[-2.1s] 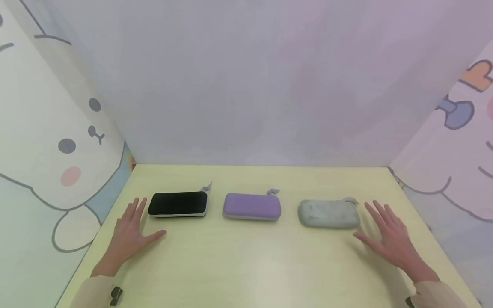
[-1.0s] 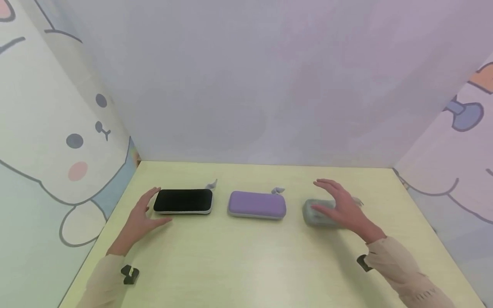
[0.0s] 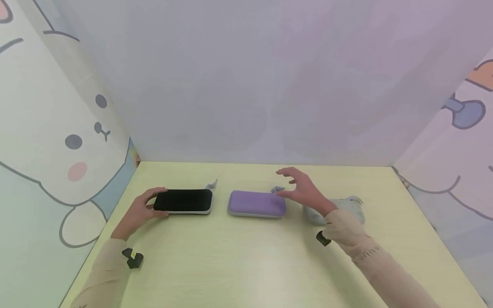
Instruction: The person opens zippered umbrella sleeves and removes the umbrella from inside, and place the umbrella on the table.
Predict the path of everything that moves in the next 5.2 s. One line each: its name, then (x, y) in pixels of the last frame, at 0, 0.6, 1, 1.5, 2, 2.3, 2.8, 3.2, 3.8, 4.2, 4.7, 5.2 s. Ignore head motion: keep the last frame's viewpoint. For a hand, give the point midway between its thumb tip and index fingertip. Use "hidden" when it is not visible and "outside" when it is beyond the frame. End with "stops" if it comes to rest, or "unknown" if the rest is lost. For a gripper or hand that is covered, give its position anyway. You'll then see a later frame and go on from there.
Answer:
right hand: (278, 184) (254, 186) (240, 184) (220, 188) (215, 191) (211, 191) stops

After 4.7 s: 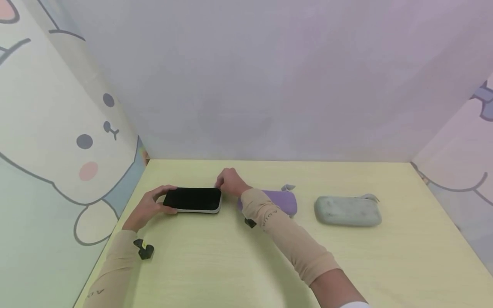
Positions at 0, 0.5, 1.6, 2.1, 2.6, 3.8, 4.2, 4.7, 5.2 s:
right hand: (217, 188) (217, 188) (223, 191) (223, 193) (224, 195) (224, 202) (225, 204) (223, 205) (224, 209)

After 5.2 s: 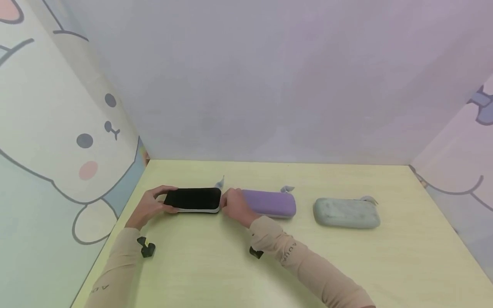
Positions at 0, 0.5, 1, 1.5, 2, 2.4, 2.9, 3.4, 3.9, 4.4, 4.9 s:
right hand: (222, 209) (220, 211) (221, 218) (216, 217) (216, 216) (214, 217) (211, 217) (210, 217) (204, 219) (203, 218) (201, 217)

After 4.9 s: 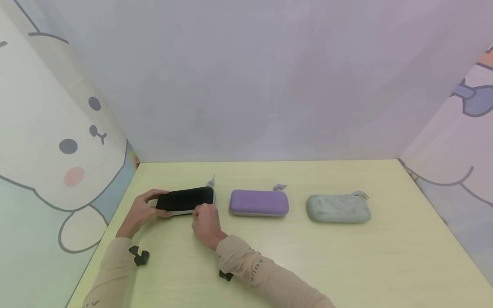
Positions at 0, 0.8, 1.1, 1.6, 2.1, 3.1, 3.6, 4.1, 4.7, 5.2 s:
left hand: (167, 204) (168, 209) (167, 210) (165, 213) (169, 217) (172, 219) (173, 219) (175, 220) stops
right hand: (193, 220) (194, 216) (195, 216) (198, 213) (200, 209) (202, 207) (202, 206) (200, 209) (200, 212) (200, 215)

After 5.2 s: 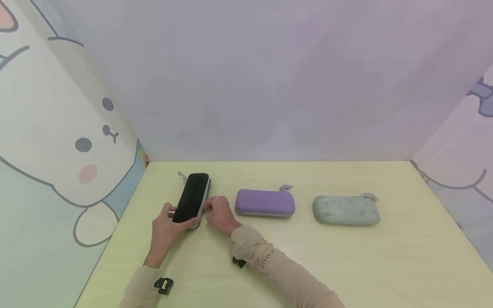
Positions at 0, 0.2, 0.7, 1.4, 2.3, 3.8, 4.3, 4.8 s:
left hand: (184, 218) (184, 218) (184, 218) (184, 218) (184, 219) (177, 193) (187, 193) (189, 194)
right hand: (206, 213) (206, 213) (205, 215) (205, 218) (202, 223) stops

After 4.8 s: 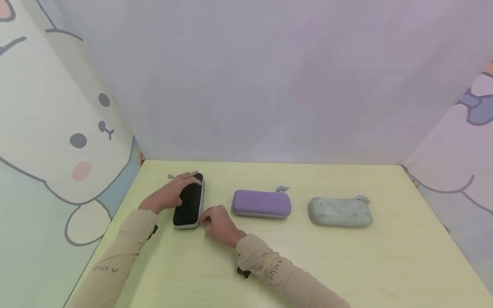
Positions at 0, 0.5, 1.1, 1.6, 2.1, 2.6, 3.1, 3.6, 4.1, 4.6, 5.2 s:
left hand: (186, 193) (183, 190) (182, 192) (181, 196) (177, 196) (177, 196) (176, 196) stops
right hand: (202, 224) (205, 224) (211, 222) (214, 220) (216, 217) (217, 215) (217, 216) (217, 215) (217, 215) (217, 215) (215, 218)

